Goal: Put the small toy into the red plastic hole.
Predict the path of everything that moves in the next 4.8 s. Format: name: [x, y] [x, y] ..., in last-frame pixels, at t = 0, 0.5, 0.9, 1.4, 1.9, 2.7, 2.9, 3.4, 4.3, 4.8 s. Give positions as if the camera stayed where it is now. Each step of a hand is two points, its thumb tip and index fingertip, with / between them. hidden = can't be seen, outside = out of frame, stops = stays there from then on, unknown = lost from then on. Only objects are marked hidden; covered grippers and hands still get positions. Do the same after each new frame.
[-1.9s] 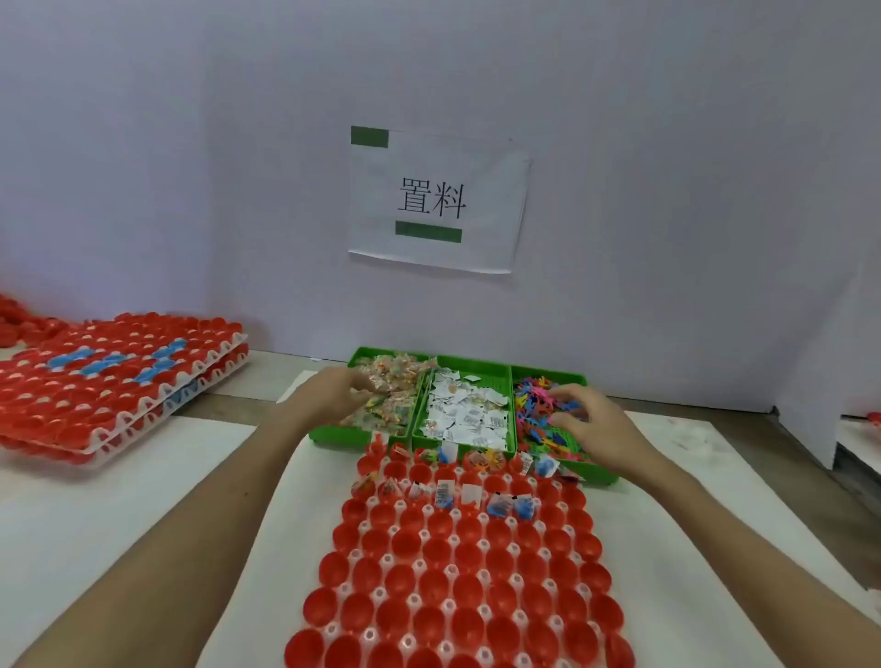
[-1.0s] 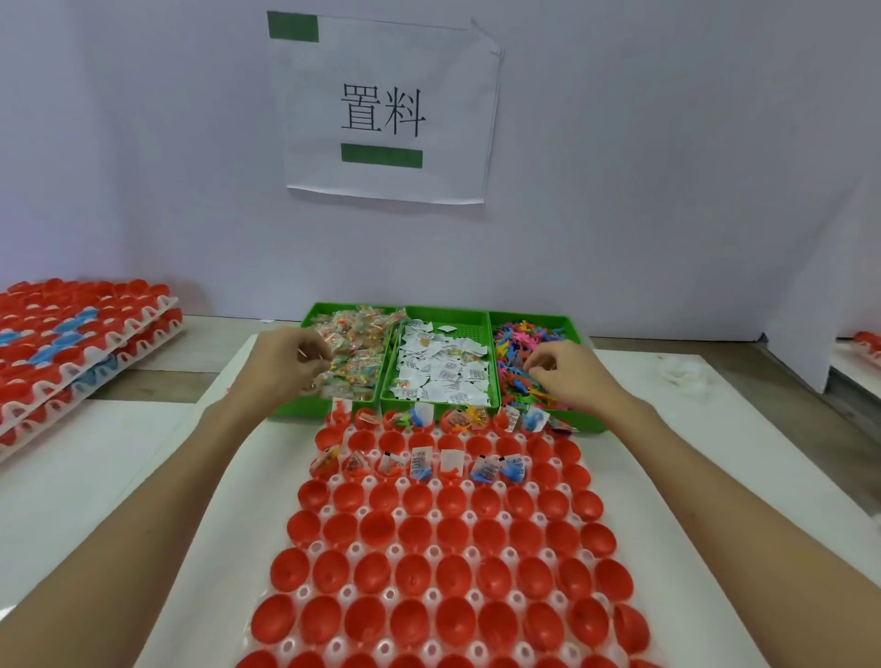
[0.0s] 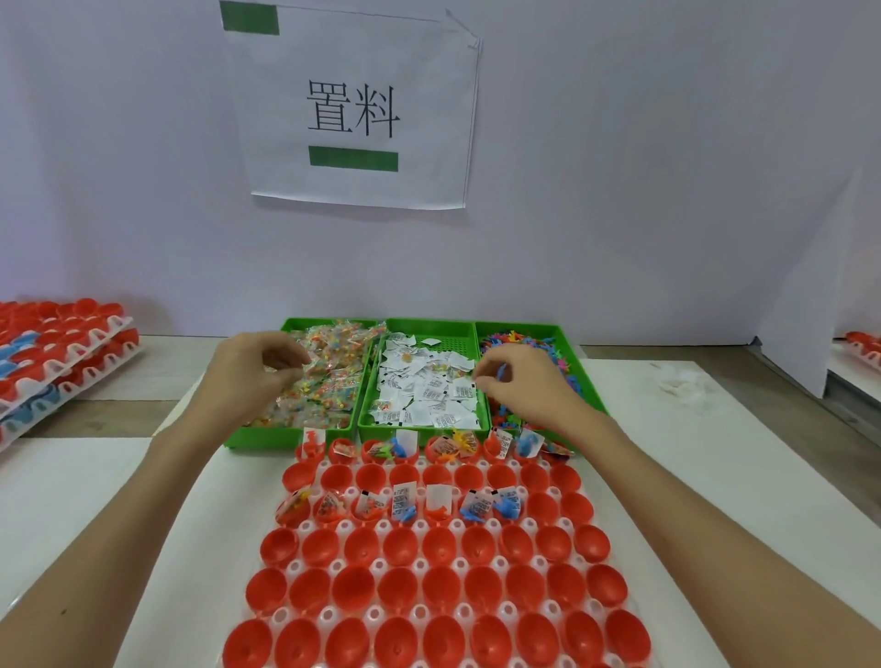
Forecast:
dark blue small toy: hidden hidden hidden hidden hidden [555, 394] [561, 397] [570, 353] [457, 370] [470, 375]
small white printed packet: hidden hidden [414, 356] [447, 349] [434, 344] [454, 378] [458, 383] [462, 385] [449, 363] [464, 368]
left hand: [299, 376]/[307, 364] [320, 385]/[327, 372] [391, 345]/[392, 326] [445, 337]/[446, 323] [435, 326]/[425, 311] [459, 364]/[456, 374] [465, 371]/[462, 381] [471, 373]/[469, 384] [453, 339]/[462, 367] [470, 373]/[470, 365]
right hand: [476, 379]/[469, 380] [445, 414]/[443, 406] [400, 366]/[415, 366] [429, 363]/[452, 365] [426, 343]/[432, 332] [541, 389]/[539, 382] [541, 396]/[542, 385] [563, 335]/[563, 345] [460, 353]/[462, 347] [472, 364]/[465, 360]

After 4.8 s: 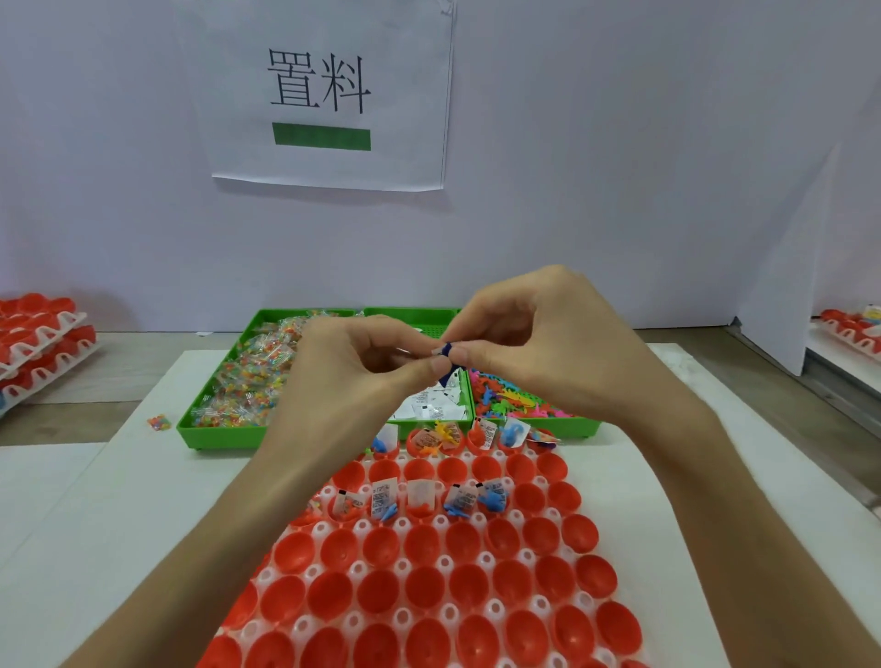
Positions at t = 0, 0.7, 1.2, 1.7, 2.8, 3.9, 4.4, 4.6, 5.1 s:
dark blue small toy: [449, 364] [529, 484] [525, 500] stops
left hand: [448, 361]/[448, 353] [447, 359]/[458, 358] [444, 358]/[454, 356] [443, 353]/[454, 354] [437, 349]/[448, 353] [299, 405]/[297, 397] [297, 415]/[302, 406] [294, 412]/[302, 403] [307, 374]/[309, 365]
right hand: [450, 351]/[442, 347] [534, 478]/[534, 478] [526, 497]/[522, 499] [529, 502]/[521, 498] [522, 495]/[514, 497] [498, 345]/[496, 356] [392, 415]/[387, 405] [397, 415]/[393, 408] [426, 366]/[423, 367]

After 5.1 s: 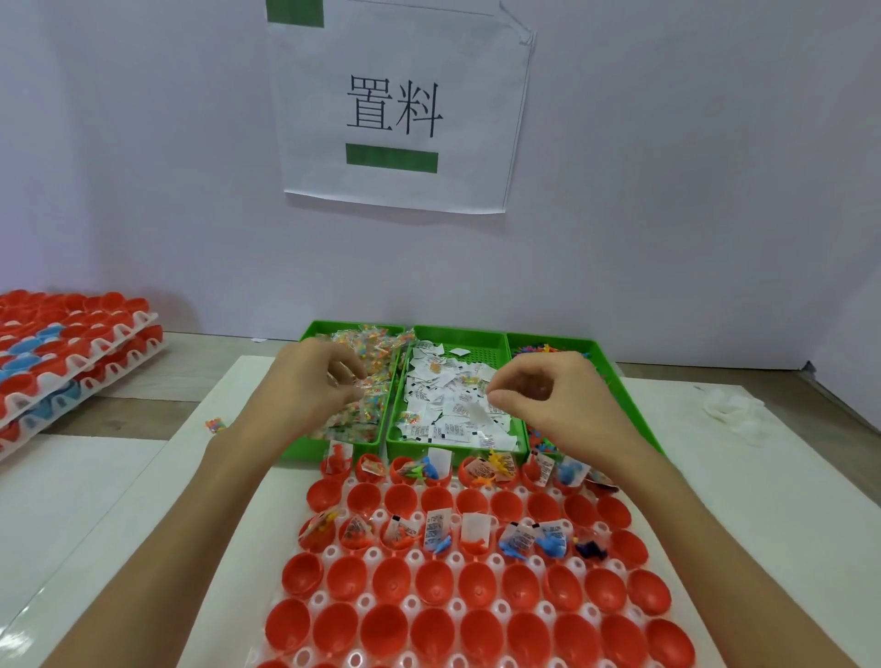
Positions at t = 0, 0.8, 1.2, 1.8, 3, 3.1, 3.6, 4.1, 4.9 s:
yellow small toy: hidden hidden hidden hidden hidden hidden [514, 376] [528, 400] [524, 386]
small white printed packet: hidden hidden [488, 364] [494, 358] [492, 391] [490, 390] [508, 389] [516, 399] [527, 395]
left hand: [361, 391]/[365, 382] [398, 383]/[405, 371] [452, 375]/[450, 376] [485, 364]/[483, 351] [489, 400]/[486, 387] [490, 402]/[486, 388] [517, 397]/[511, 383] [528, 418]/[522, 393] [531, 407]/[524, 393]
right hand: [486, 393]/[483, 395] [477, 426]/[483, 428] [491, 356]/[495, 356] [494, 353]/[499, 325] [575, 423]/[579, 422] [579, 407]/[584, 407] [518, 377]/[517, 362] [533, 401]/[525, 367] [531, 391]/[528, 374]

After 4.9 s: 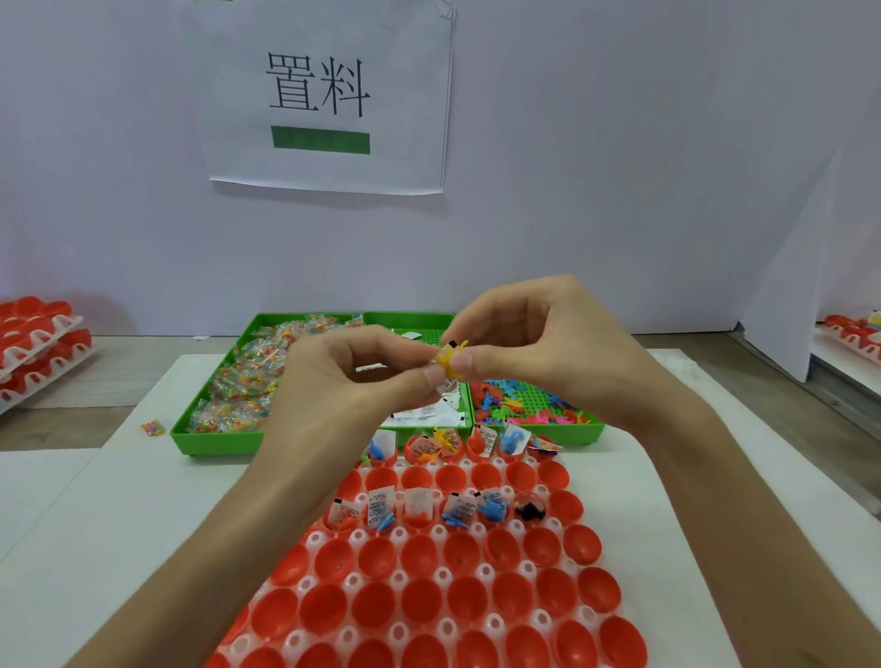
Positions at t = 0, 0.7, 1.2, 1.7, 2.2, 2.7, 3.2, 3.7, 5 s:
yellow small toy: [447, 358] [568, 495] [558, 503] stops
small white printed packet: [447, 365] [575, 502] hidden hidden hidden hidden hidden hidden hidden
small white printed packet: hidden hidden hidden hidden hidden hidden hidden [424, 366] [392, 361]
left hand: [447, 375]/[444, 363] [442, 383]/[451, 376] [439, 383]/[448, 377] [434, 380]/[441, 374] [405, 354]/[413, 347] [305, 411]/[296, 399] [288, 417]/[295, 405] [272, 385]/[278, 377] [389, 323]/[392, 313]
right hand: [453, 361]/[449, 345] [566, 495]/[560, 486] [559, 509]/[555, 496] [557, 496]/[545, 491] [543, 374]/[529, 377] [415, 376]/[408, 377] [424, 401]/[406, 400] [430, 363]/[419, 357] [385, 359]/[397, 334]

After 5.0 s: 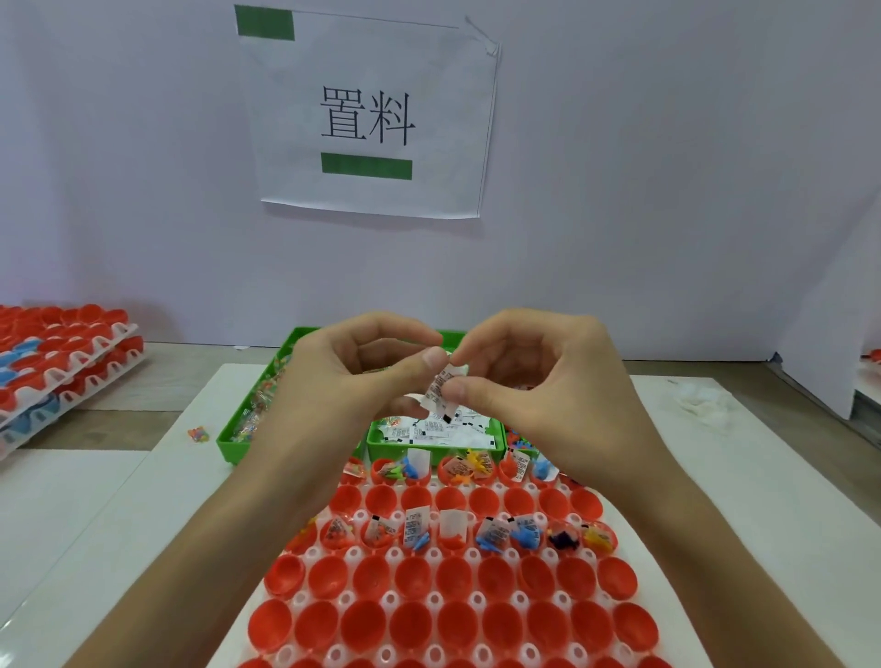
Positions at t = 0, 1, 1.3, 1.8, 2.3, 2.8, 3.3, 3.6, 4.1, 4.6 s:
pink small toy: hidden hidden hidden [576, 414] [475, 412] [487, 408] [493, 404] [489, 404] [494, 401] [466, 388]
small white printed packet: [445, 390] [460, 378] [461, 379] [453, 378] [467, 386] [481, 403] [482, 394] [478, 396] [476, 395] [463, 379]
left hand: [446, 356]/[446, 344] [463, 404]/[461, 361] [462, 404]/[461, 359] [458, 400]/[455, 362] [494, 422]/[475, 377] [501, 422]/[504, 383] [488, 417]/[498, 384] [500, 419]/[500, 380] [503, 432]/[499, 378] [487, 405]/[469, 359]
right hand: [437, 387]/[449, 364] [507, 344]/[503, 359] [559, 440]/[558, 437] [574, 408]/[579, 402] [480, 396]/[491, 373] [487, 387]/[495, 362] [504, 385]/[504, 357] [497, 386]/[499, 360] [492, 387]/[504, 361] [470, 392]/[468, 357]

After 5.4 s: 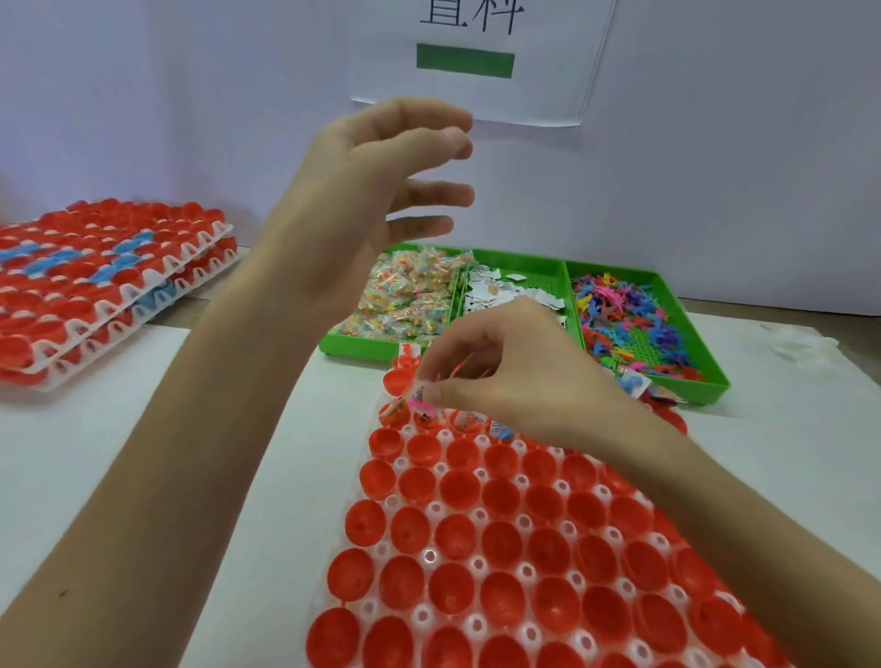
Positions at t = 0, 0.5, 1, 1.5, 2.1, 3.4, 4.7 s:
pink small toy: [423, 405] [376, 474] hidden hidden [383, 478] stops
small white printed packet: [417, 398] [370, 467] hidden hidden [378, 469] stops
small white printed packet: hidden hidden hidden hidden hidden [542, 269] [572, 232]
left hand: [455, 149]/[472, 135] [448, 126]/[466, 105] [440, 117]/[459, 94] [449, 119]/[464, 103] [400, 289]/[415, 288] [473, 236]/[475, 231] [574, 231]/[566, 225]
right hand: [420, 394]/[421, 381] [372, 461]/[366, 454] [375, 468]/[371, 469] [366, 456]/[366, 466] [558, 271]/[551, 282] [527, 277]/[534, 276] [579, 224]/[575, 243]

